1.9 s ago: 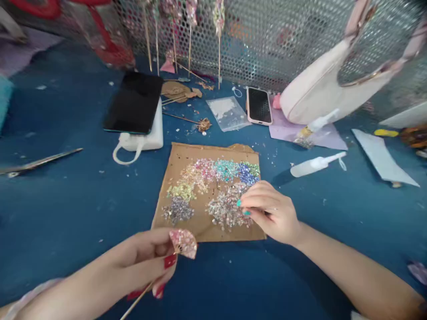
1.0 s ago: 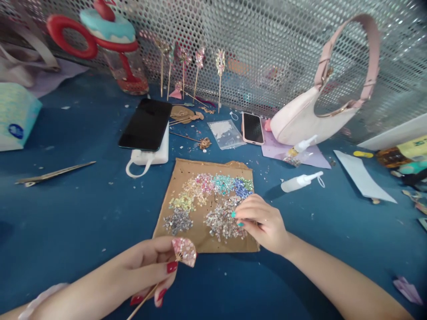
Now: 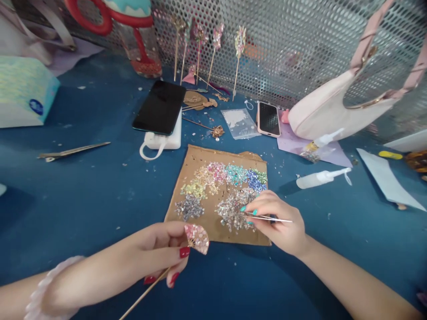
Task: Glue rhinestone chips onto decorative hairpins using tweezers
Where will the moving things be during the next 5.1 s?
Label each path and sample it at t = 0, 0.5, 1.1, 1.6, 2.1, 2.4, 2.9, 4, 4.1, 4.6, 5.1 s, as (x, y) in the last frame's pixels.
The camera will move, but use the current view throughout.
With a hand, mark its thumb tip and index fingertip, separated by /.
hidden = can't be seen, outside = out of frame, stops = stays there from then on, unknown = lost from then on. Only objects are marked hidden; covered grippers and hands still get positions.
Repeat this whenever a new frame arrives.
left hand: (192, 247)/(200, 251) (187, 253)/(203, 251) (191, 253)/(201, 254) (189, 253)/(198, 260) (184, 256)/(202, 253) (191, 251)/(205, 250) (192, 254)/(203, 259) (187, 254)/(201, 255) (186, 252)/(201, 251) (190, 249)/(202, 248) (190, 250)/(201, 251)
right hand: (250, 218)/(254, 217) (248, 214)/(251, 213) (250, 217)/(252, 218) (250, 217)/(251, 217) (253, 216)/(253, 216) (250, 225)/(251, 226) (248, 225)/(249, 224) (250, 222)/(252, 222) (250, 222)/(255, 222) (250, 221)/(256, 219) (250, 222)/(252, 220)

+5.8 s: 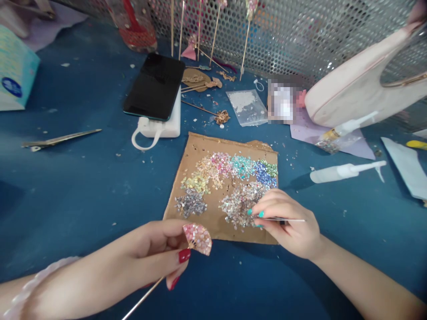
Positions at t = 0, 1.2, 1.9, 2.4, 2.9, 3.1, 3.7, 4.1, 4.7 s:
left hand: (192, 249)/(206, 248) (192, 250)/(205, 250) (193, 247)/(196, 263) (195, 247)/(202, 258) (196, 246)/(201, 260) (194, 248)/(200, 260) (191, 248)/(198, 258) (193, 247)/(205, 250) (190, 254)/(203, 262)
right hand: (258, 219)/(261, 219) (260, 216)/(264, 217) (263, 212)/(266, 214) (261, 214)/(264, 215) (262, 215)/(264, 216) (262, 216)/(263, 217) (263, 214)/(265, 215) (263, 214)/(265, 216) (261, 218)/(261, 221)

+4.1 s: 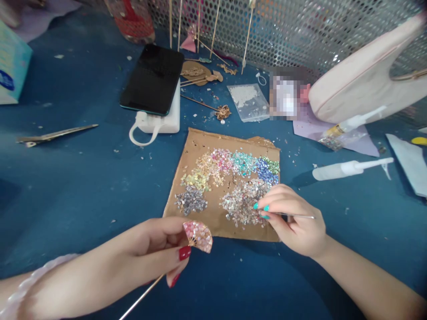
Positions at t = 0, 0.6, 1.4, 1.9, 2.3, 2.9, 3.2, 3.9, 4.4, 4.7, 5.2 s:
slim silver tweezers: (284, 213) (285, 220) (281, 227) (281, 223) stops
left hand: (193, 244)/(205, 247) (190, 251)/(204, 259) (190, 254)/(207, 246) (190, 256)/(211, 237) (189, 257)/(212, 238) (188, 257)/(208, 234) (189, 255)/(208, 234) (190, 256)/(205, 250) (187, 256)/(202, 250) (189, 256)/(204, 250) (190, 255)/(201, 255)
right hand: (264, 211)/(267, 214) (263, 216)/(262, 218) (258, 220)/(260, 223) stops

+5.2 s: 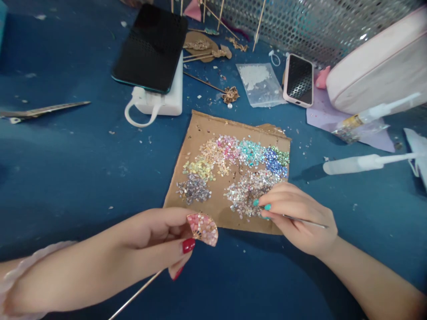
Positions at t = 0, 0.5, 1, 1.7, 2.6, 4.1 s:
gold hairpin with pink fan-shaped head: (201, 230) (201, 230) (201, 230) (201, 231) (201, 231) (203, 241)
slim silver tweezers: (292, 218) (293, 218) (293, 214) (293, 215) (293, 214) (301, 233)
left hand: (192, 245)/(205, 246) (187, 250)/(206, 241) (188, 249)/(204, 243) (189, 249)/(208, 237) (181, 250)/(204, 229) (200, 254)/(214, 258)
right hand: (264, 211)/(265, 215) (265, 211)/(264, 215) (265, 207)/(266, 211) (266, 208)/(265, 213) (266, 209)/(266, 213) (266, 224)/(266, 229)

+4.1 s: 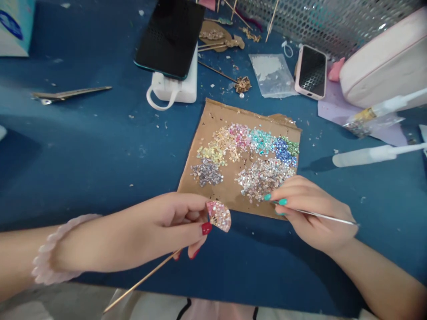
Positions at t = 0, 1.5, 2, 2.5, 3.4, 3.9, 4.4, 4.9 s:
slim silver tweezers: (312, 213) (304, 197) (304, 198) (308, 199) (307, 203) (309, 205) (302, 227) (300, 225)
right hand: (276, 207)/(276, 211) (273, 195)/(277, 197) (275, 194)/(275, 198) (277, 194)/(275, 200) (274, 195)/(274, 200) (276, 195)/(275, 202) (269, 217)/(273, 218) (270, 214)/(274, 217)

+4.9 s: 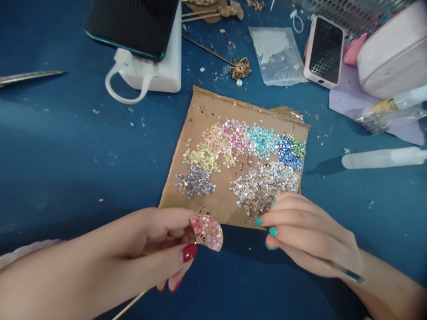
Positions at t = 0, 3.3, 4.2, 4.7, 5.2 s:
gold hairpin with pink fan-shaped head: hidden hidden hidden (206, 234) (195, 224)
slim silver tweezers: (308, 254) (312, 257) (310, 255) (321, 235) (311, 206)
right hand: (270, 236)/(275, 239) (273, 240)/(276, 241) (269, 237)/(273, 240) (278, 229)/(282, 230) (276, 208)/(277, 203)

